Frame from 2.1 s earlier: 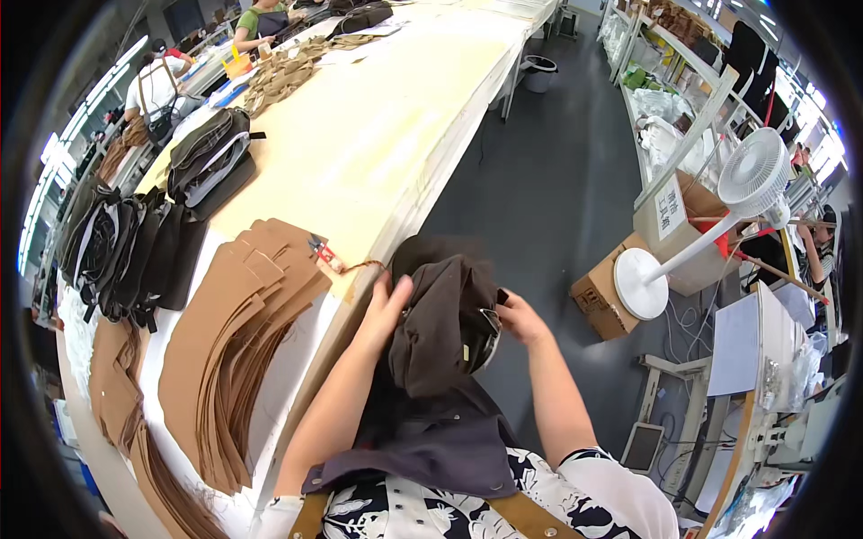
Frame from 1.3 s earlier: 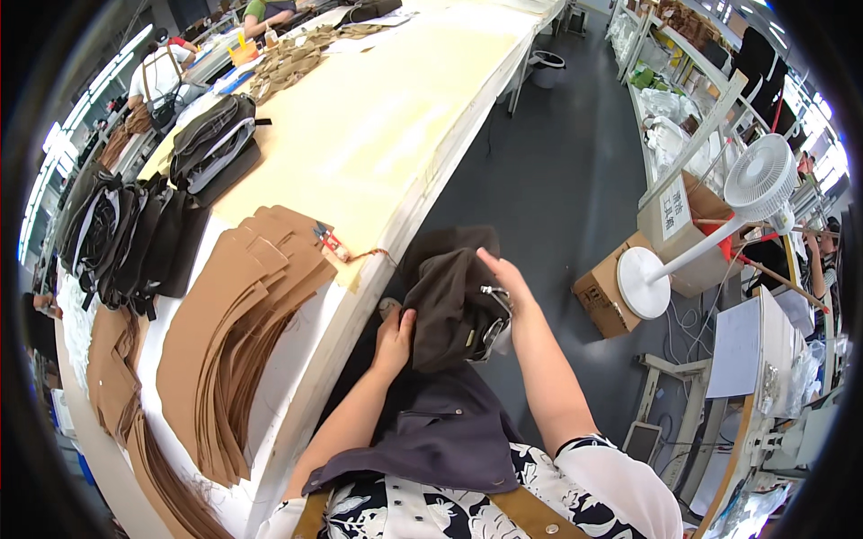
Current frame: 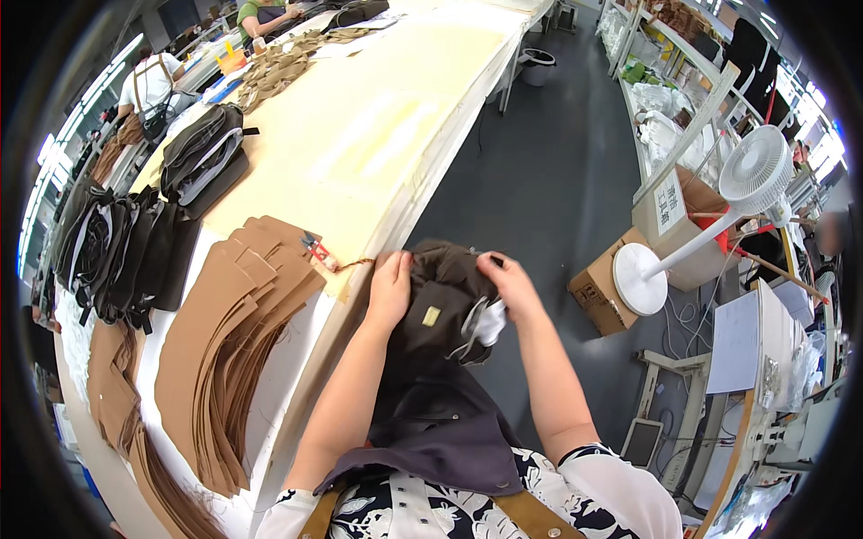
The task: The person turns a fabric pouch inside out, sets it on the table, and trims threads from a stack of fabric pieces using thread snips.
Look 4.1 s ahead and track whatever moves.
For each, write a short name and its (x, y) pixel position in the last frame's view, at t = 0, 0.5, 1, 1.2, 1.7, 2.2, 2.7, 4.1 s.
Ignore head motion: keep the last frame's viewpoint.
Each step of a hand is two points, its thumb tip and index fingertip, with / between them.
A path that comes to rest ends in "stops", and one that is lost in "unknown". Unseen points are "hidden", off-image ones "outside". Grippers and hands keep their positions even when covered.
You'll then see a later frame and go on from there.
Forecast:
dark brown zippered fabric pouch: (448, 303) (460, 308) (451, 307) (455, 309) (466, 307) (457, 312) (470, 294) (452, 281)
left hand: (410, 256)/(411, 266) (431, 274)/(430, 279) (419, 282)/(424, 288) (420, 286)/(425, 289) (426, 290)/(431, 292) (428, 297)/(430, 307) (425, 246)/(428, 245) (414, 261)/(416, 268)
right hand: (477, 257)/(472, 262) (485, 266)/(477, 271) (474, 265)/(470, 273) (482, 265)/(479, 275) (504, 269)/(519, 253) (476, 340)/(471, 335) (501, 286)/(494, 274) (479, 250)/(469, 253)

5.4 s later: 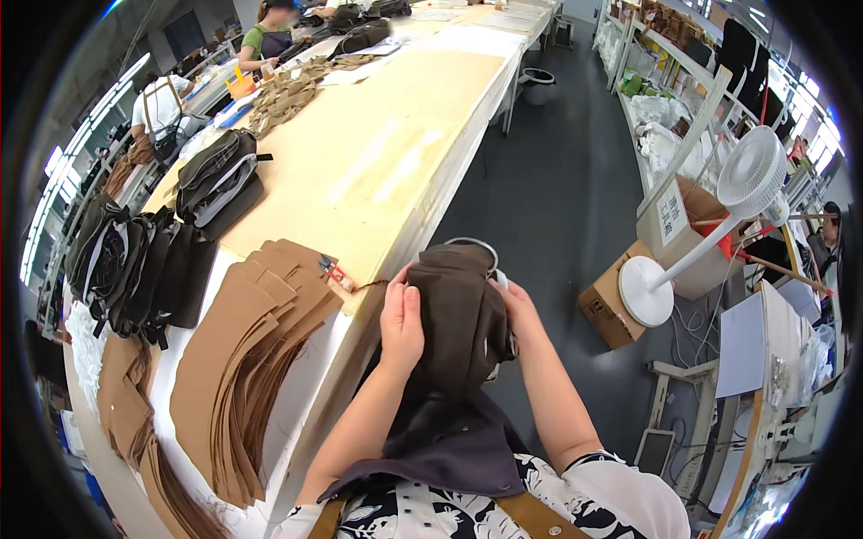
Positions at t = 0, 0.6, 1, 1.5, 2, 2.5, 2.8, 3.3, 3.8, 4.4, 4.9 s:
dark brown zippered fabric pouch: (458, 317) (433, 279) (410, 244) (371, 184) (390, 171) (374, 175) (365, 178) (348, 182) (375, 280) (423, 354) (400, 389)
left hand: (410, 288)/(414, 279) (288, 215)/(317, 210) (398, 340)/(342, 321) (324, 320)/(304, 329) (335, 292)/(296, 256) (322, 319)/(289, 234) (367, 295)/(310, 248) (338, 273)/(317, 260) (282, 250)/(256, 212) (363, 372)/(339, 344) (342, 382)/(334, 389)

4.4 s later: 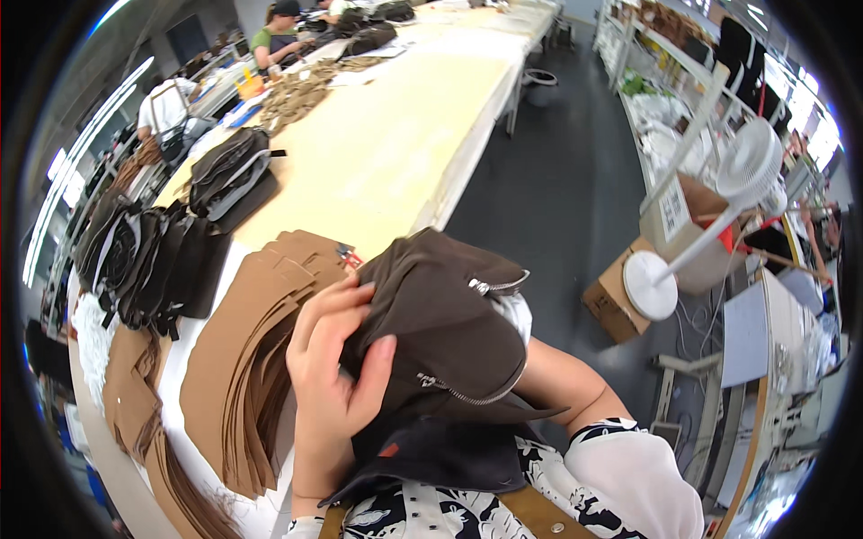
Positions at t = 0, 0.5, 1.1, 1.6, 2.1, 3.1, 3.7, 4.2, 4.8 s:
dark brown zippered fabric pouch: (442, 323) (421, 369) (462, 295) (488, 297) (484, 302) (485, 297) (482, 297) (460, 319) (448, 274)
left hand: (386, 341)/(363, 314) (361, 362)/(353, 369) (413, 276)/(406, 270) (466, 279)/(458, 258) (468, 282)/(458, 261) (466, 297)/(443, 261) (472, 308)/(446, 270) (405, 322)/(392, 312) (403, 352)/(316, 277)
right hand: (391, 333)/(364, 293) (472, 390)/(447, 373) (484, 249)/(478, 258) (511, 260)/(501, 259) (496, 272)/(479, 271) (505, 282)/(497, 268) (504, 300)/(498, 281) (519, 299)/(500, 292) (568, 236)/(537, 223)

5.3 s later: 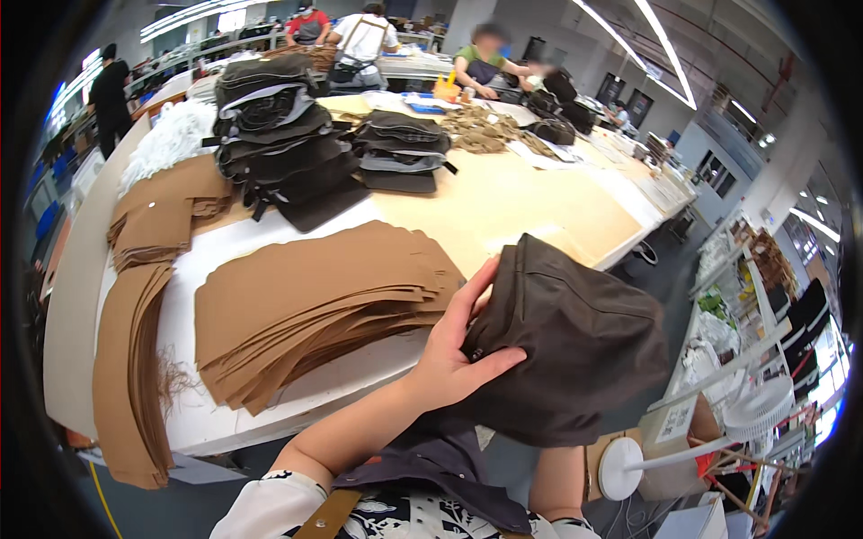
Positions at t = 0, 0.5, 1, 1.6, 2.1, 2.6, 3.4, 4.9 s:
dark brown zippered fabric pouch: (566, 340) (545, 346) (451, 176) (353, 206) (356, 216) (343, 220) stops
left hand: (513, 352)/(483, 260) (474, 295)/(455, 253) (400, 260)/(372, 225) (271, 228)/(273, 208) (305, 216)/(302, 203) (276, 220)/(284, 204) (273, 222)/(262, 223) (268, 256)/(269, 243)
right hand: (577, 380)/(572, 348) (533, 376)/(529, 351) (430, 217)/(427, 208) (425, 196)/(426, 198) (401, 209)/(399, 213) (396, 222)/(401, 223) (398, 222)/(406, 215) (408, 190)/(419, 191)

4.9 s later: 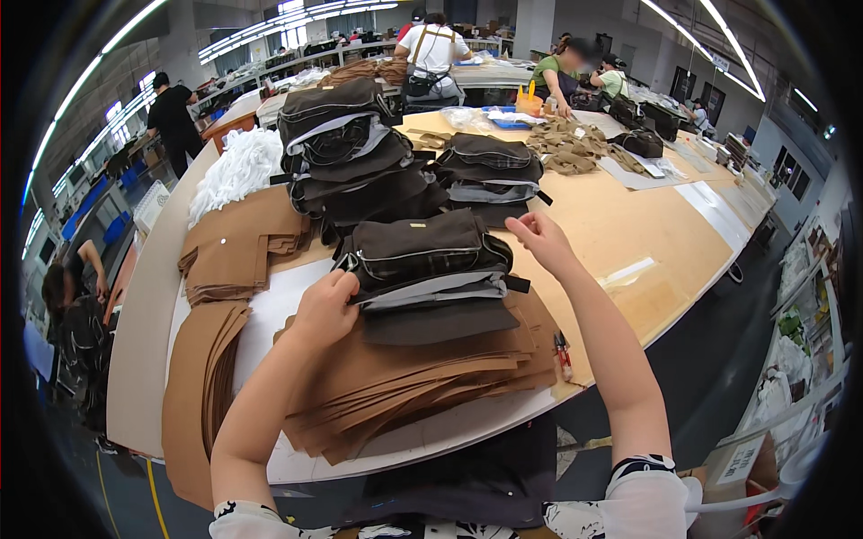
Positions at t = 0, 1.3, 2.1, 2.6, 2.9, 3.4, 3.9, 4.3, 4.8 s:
dark brown zippered fabric pouch: (429, 274) (485, 157) (490, 148) stops
red thread snips: (564, 356) (564, 356) (564, 356) (564, 356) (565, 333) (574, 313) (503, 344) (514, 372) (519, 394)
wide tan fabric piece: (378, 357) (378, 357) (378, 357) (378, 357) (378, 357) (378, 357) (379, 358) (385, 367) (400, 362)
left hand: (351, 304)/(352, 293) (222, 471)/(197, 458) outside (350, 418)/(334, 381) (361, 417)/(347, 384) (348, 399)/(344, 389) (340, 389)/(341, 377) (333, 396)/(329, 396) (461, 386)/(464, 373)
right hand: (502, 230)/(512, 227) (524, 166)/(535, 150) (488, 200)/(482, 180) (529, 325)/(529, 302) (562, 337)/(571, 325) (568, 321)/(565, 314) (499, 348)/(491, 330) (517, 364)/(505, 348) (511, 404)/(505, 386)

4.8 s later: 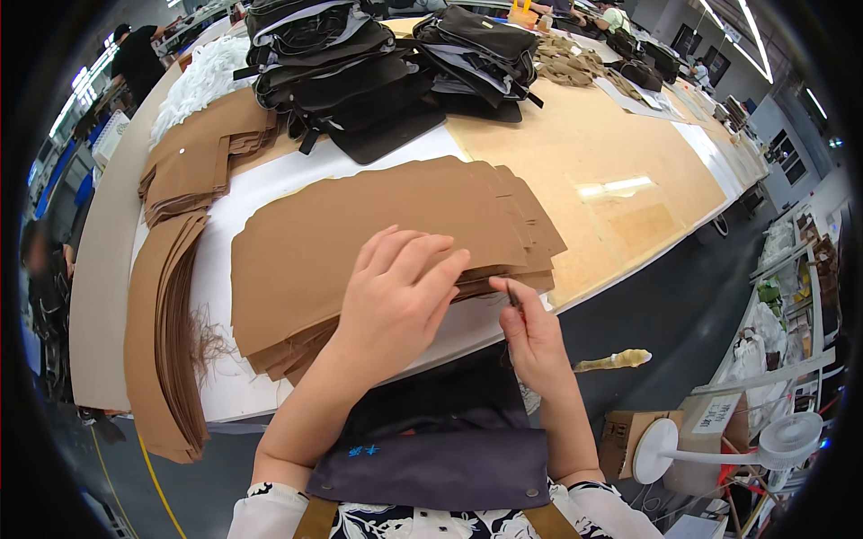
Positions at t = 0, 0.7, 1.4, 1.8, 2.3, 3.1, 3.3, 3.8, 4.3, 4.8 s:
red thread snips: (514, 299) (488, 286) (508, 306) (477, 316) (468, 296) (463, 292) (524, 295) (506, 269) (505, 223) (471, 237)
wide tan fabric piece: (371, 229) (387, 219) (389, 218) (388, 215) (384, 214) (381, 217) (383, 228) (386, 229) (372, 207) (370, 207)
left hand: (448, 283)/(453, 265) (426, 280)/(437, 241) (442, 273)/(447, 266) (430, 264)/(425, 251) (434, 267)/(425, 243) (427, 279)/(422, 254) (386, 337)/(386, 321) (368, 298)/(376, 272) (398, 246)/(413, 228) (413, 252)/(420, 237)
right hand: (507, 311)/(499, 289) (450, 282)/(451, 278) (502, 318)/(498, 305) (470, 328)/(480, 295) (463, 305)/(483, 294) (466, 308)/(484, 302) (499, 303)/(517, 282) (500, 274)/(498, 248) (496, 232)/(503, 223) (458, 240)/(462, 231)

